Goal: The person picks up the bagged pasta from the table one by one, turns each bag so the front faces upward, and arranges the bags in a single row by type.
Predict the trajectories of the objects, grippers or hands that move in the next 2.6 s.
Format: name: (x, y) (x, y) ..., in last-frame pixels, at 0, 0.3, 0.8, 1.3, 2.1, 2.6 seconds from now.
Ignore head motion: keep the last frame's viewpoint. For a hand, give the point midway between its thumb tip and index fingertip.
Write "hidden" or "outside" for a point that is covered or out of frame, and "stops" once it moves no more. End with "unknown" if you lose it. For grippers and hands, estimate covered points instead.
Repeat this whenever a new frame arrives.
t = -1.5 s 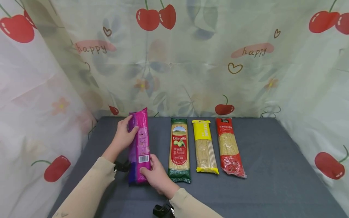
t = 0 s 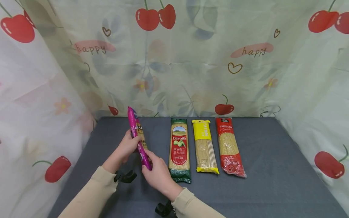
purple bag of spaghetti: (139, 139) (138, 146) (140, 148) (144, 148) (149, 149) (150, 149)
left hand: (139, 131) (137, 133) (137, 132) (143, 134) (146, 146) (146, 146)
right hand: (143, 156) (141, 159) (150, 157) (153, 154) (154, 158) (154, 158)

